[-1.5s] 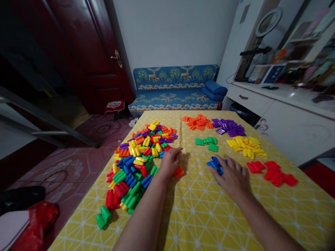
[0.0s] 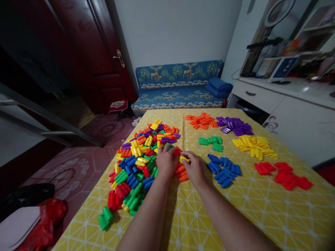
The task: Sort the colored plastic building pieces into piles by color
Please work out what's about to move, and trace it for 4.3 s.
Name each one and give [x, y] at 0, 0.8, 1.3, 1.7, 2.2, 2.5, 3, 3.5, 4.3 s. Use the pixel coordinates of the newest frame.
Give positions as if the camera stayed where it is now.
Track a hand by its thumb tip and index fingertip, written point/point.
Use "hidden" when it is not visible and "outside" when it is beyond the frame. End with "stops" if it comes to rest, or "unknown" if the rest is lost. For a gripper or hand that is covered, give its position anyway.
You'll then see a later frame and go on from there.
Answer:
yellow building piece: [184, 160] [229, 150] hidden hidden hidden hidden hidden hidden hidden
red building piece: [177, 151] [174, 149] [182, 153] [185, 158] [184, 169] [182, 169] [172, 152] [170, 152] [281, 180]
bunch of orange building pieces: [182, 173] [182, 173] [182, 173] [182, 173] [177, 170] [177, 167] [172, 142] [170, 141] [169, 146]
left hand: [178, 155]/[177, 149] [172, 150]/[173, 148] [177, 149]/[181, 148] [180, 151]/[181, 151] [167, 144]/[170, 143] [170, 144]/[173, 145] [155, 140]/[168, 135] [157, 141]/[167, 137] [159, 142]/[166, 138]
right hand: [184, 160]/[179, 154] [223, 149]/[221, 146] [181, 161]/[185, 149] [187, 158]/[188, 156] [177, 172]/[178, 160] [180, 171]/[178, 163] [179, 146]/[178, 137] [169, 157]/[170, 145] [270, 176]/[270, 168]

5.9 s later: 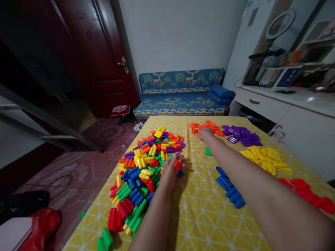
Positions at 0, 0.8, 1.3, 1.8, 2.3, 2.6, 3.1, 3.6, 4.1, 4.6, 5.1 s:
bunch of orange building pieces: [178, 165] [187, 147] [184, 130] [191, 126] [194, 129] [194, 129] hidden hidden hidden hidden hidden
bunch of purple building pieces: hidden hidden hidden hidden hidden hidden [180, 146] [180, 149] [180, 147] [174, 149] [175, 139]
left hand: [177, 152]/[180, 152] [167, 151]/[175, 149] [167, 151]/[176, 150] [167, 151]/[176, 150] [180, 155]/[182, 153] [209, 168]/[209, 171] [177, 151]/[180, 151] [179, 153]/[183, 148] [178, 151]/[180, 150] [170, 153]/[174, 152] [178, 144]/[180, 142]
right hand: [196, 123]/[197, 123] [186, 143]/[185, 145] [182, 133]/[184, 128] [189, 126]/[191, 126] [189, 171]/[188, 167] [194, 169]/[192, 169] [191, 172]/[188, 169] [191, 173]/[187, 172] [190, 174]/[186, 172] [190, 174]/[186, 172] [191, 170]/[189, 167]

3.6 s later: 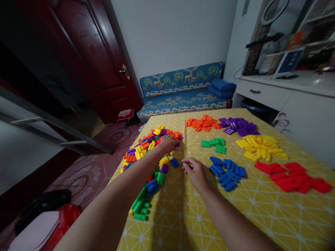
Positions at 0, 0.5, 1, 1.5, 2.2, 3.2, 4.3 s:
bunch of purple building pieces: [177, 144] [176, 142] [171, 144] [171, 134] [179, 157] [167, 150] [171, 150]
left hand: [176, 148]/[180, 143] [175, 145]/[178, 145] [167, 148]/[171, 147] [173, 139]/[175, 137] [189, 157]/[185, 153] [157, 146]/[166, 142] [164, 146]/[171, 141]
right hand: [184, 163]/[182, 162] [184, 164]/[181, 163] [184, 164]/[180, 163] [184, 160]/[183, 158] [189, 154]/[193, 149] [177, 154]/[179, 144] [186, 152]/[188, 147]

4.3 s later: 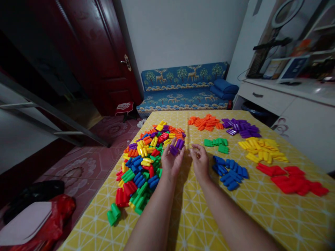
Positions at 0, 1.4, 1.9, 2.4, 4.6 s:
bunch of purple building pieces: [177, 147] [245, 129] [246, 131] [246, 131] hidden
small pile of green building pieces: [218, 144] [218, 144] [218, 144] [216, 143] [212, 140]
left hand: [169, 143]/[176, 138] [187, 146]/[188, 146] [189, 147]/[189, 146] [188, 149]/[188, 147] [190, 152]/[192, 150]
right hand: [191, 150]/[193, 145] [250, 119]/[249, 119] [250, 122]/[253, 119] [221, 151]/[222, 138] [293, 167]/[294, 172]

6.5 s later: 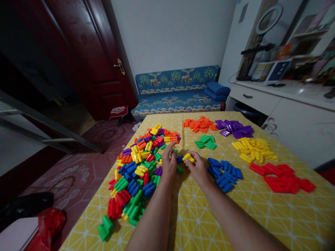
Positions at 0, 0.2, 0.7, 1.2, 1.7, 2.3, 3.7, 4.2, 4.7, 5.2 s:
bunch of yellow building pieces: [188, 158] [188, 158] [187, 159] [187, 159] [187, 159] [189, 158] [194, 157] [259, 138] [258, 146] [258, 146]
left hand: [174, 151]/[177, 142] [172, 157]/[175, 143] [173, 157]/[175, 148] [173, 156]/[174, 148] [173, 146]/[175, 143] [174, 148]/[177, 145] [183, 153]/[184, 150] [180, 153]/[183, 154] stops
right hand: [186, 159]/[187, 153] [185, 159]/[186, 154] [185, 160]/[185, 154] [184, 160]/[185, 154] [185, 159]/[186, 153] [187, 157]/[189, 151] [190, 156]/[192, 154] [251, 134]/[254, 135] [260, 136]/[255, 138] [188, 177]/[182, 165]

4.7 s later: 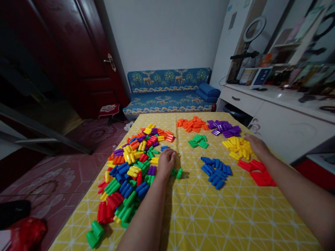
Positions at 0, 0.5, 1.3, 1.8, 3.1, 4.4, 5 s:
green building piece: [178, 173] [178, 173] [182, 148] [191, 141] [192, 146] hidden hidden
bunch of green building pieces: hidden hidden hidden hidden hidden [172, 137] [181, 146]
bunch of yellow building pieces: hidden hidden hidden hidden hidden [169, 159] [171, 153]
left hand: [175, 152]/[177, 153] [174, 153]/[177, 154] [166, 147]/[173, 148] [169, 147]/[174, 149] [155, 146]/[151, 137] [165, 145]/[164, 140] [176, 148]/[173, 147]
right hand: [247, 135]/[243, 137] [182, 176]/[177, 164] [181, 150]/[180, 147] [190, 137]/[191, 135] [175, 166]/[172, 159] [180, 160]/[179, 144] [184, 148]/[183, 145]

